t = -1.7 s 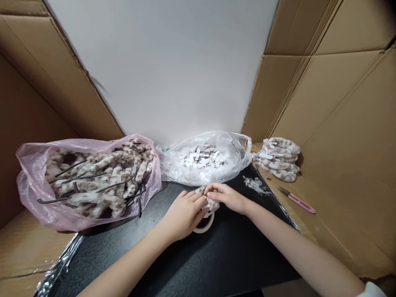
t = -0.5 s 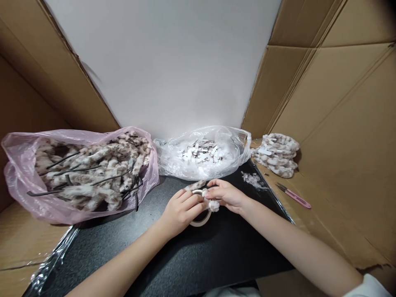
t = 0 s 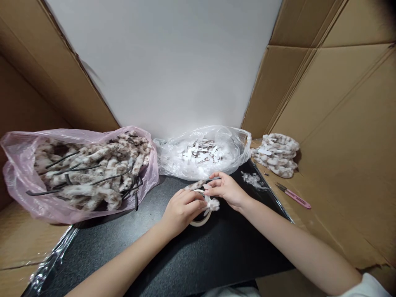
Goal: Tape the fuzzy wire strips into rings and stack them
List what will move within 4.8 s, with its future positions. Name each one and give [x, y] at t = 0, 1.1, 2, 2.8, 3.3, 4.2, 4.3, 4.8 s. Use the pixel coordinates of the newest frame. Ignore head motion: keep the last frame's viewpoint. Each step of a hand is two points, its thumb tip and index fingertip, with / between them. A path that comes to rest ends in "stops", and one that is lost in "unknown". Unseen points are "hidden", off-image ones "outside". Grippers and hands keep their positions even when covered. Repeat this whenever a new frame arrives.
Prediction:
white and brown fuzzy strip with tag: [199, 188] [177, 199] [176, 198] [177, 197] [174, 199] [175, 195] stops
left hand: [205, 205]/[205, 206] [206, 203]/[206, 213] [207, 204]/[203, 216] [209, 210]/[206, 218] [205, 213]/[198, 218] [202, 208]/[193, 217] [204, 211]/[199, 219] [208, 204]/[207, 209]
right hand: [204, 193]/[211, 179] [210, 205]/[206, 203] [212, 223]/[209, 217] [213, 211]/[203, 208] [208, 206]/[204, 209] [208, 205]/[205, 208] [208, 207]/[204, 209] [208, 208]/[209, 210]

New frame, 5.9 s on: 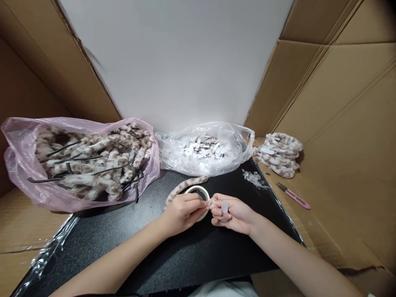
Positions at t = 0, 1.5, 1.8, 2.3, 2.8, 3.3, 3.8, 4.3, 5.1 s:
white and brown fuzzy strip with tag: [177, 190] [188, 190] [187, 188] [181, 192] stops
pink thread snips: [295, 196] [298, 187] [234, 199] [223, 205] [220, 205] [219, 202] stops
left hand: [208, 209]/[208, 212] [207, 201]/[212, 191] [209, 199]/[211, 191] [210, 201]/[211, 193] [211, 203]/[212, 193] [211, 202]/[212, 194] [207, 194]/[209, 194] [209, 196]/[211, 192] [210, 199]/[213, 195]
right hand: [211, 202]/[217, 204] [300, 188]/[297, 190] [239, 201]/[231, 200] [220, 206]/[221, 202] [215, 206]/[225, 210] [215, 205]/[225, 209] [215, 199]/[227, 212] [215, 201]/[228, 211] [215, 203]/[219, 205]

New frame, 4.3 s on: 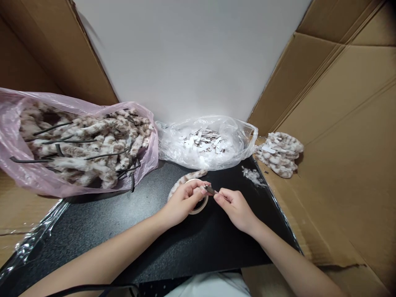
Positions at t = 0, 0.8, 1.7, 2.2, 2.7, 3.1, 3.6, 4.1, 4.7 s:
left hand: [209, 189]/[210, 186] [210, 193]/[213, 189] [209, 192]/[211, 188] [211, 192]/[211, 190] [213, 194]/[211, 191] [212, 195]/[209, 191] [212, 196]/[208, 195] [213, 198]/[211, 193] [213, 197]/[212, 197]
right hand: [214, 195]/[227, 206] [214, 198]/[217, 199] [210, 194]/[218, 198] [212, 195]/[219, 200] [213, 198]/[219, 204] [212, 199]/[217, 205] stops

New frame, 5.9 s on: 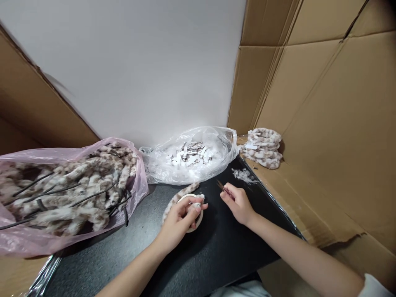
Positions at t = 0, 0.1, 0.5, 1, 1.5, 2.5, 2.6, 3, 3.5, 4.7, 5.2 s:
white and brown fuzzy strip with tag: [173, 201] [173, 201] [177, 211] [158, 195] [197, 182] [199, 205] [198, 206] [195, 205] [198, 209] [202, 213] [205, 214]
pink thread snips: [226, 191] [229, 184] [276, 179] [279, 185] stops
left hand: [203, 205]/[203, 202] [201, 204]/[202, 205] [199, 202]/[197, 193] [159, 158]/[166, 147] [163, 179]/[167, 173] [178, 191]/[171, 190] [181, 194]/[176, 192] [188, 199]/[187, 196] [189, 198]/[188, 194] [194, 202]/[193, 200] [193, 205]/[192, 201]
right hand: [220, 192]/[228, 201] [225, 185]/[229, 190] [268, 179]/[272, 180] [236, 193]/[231, 194] [226, 141]/[219, 146] [212, 178]/[208, 186] [205, 187]/[201, 195] [199, 195]/[202, 203] [195, 198]/[196, 201] [197, 201]/[194, 201] [198, 202]/[198, 203]

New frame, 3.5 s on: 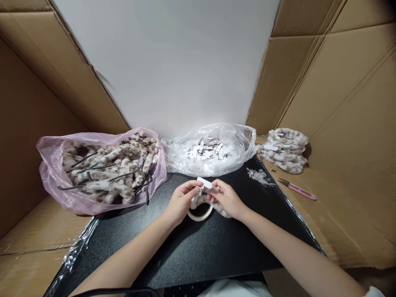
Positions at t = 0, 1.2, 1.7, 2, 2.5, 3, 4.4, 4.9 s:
white and brown fuzzy strip with tag: [210, 200] [214, 205] [217, 206] [217, 206] [217, 208] [211, 201] [212, 213] [211, 209]
left hand: [202, 189]/[202, 186] [207, 193]/[206, 191] [206, 196]/[205, 192] [208, 199]/[208, 195] [208, 202]/[207, 200] [206, 190]/[203, 191] [208, 191]/[208, 184] [205, 190]/[208, 198]
right hand: [208, 190]/[209, 193] [209, 193]/[207, 192] [211, 194]/[211, 195] [211, 195]/[215, 190] [209, 198]/[216, 194] [207, 195]/[206, 192] [204, 195]/[202, 192] [211, 189]/[208, 191]

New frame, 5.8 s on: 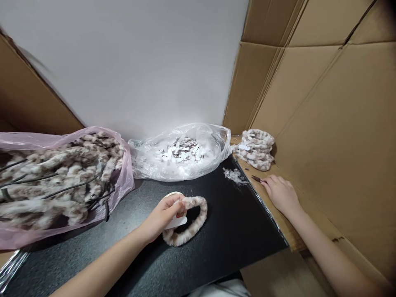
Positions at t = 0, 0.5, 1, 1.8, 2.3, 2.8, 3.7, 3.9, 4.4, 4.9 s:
white and brown fuzzy strip with tag: [187, 220] [207, 208] [217, 202] [224, 198] stops
pink thread snips: [266, 183] [234, 192] [238, 195] [248, 187] stops
left hand: [190, 201]/[185, 210] [213, 189]/[208, 198] [227, 181]/[224, 189] [238, 181]/[234, 187] [239, 180]/[233, 186] [239, 181]/[234, 186] [239, 184]/[234, 188] [239, 182]/[235, 188] [239, 183]/[235, 189] [238, 180]/[234, 186]
right hand: [263, 182]/[263, 184] [238, 190]/[231, 197] [234, 192]/[224, 199] [238, 186]/[231, 194] [238, 183]/[234, 193] stops

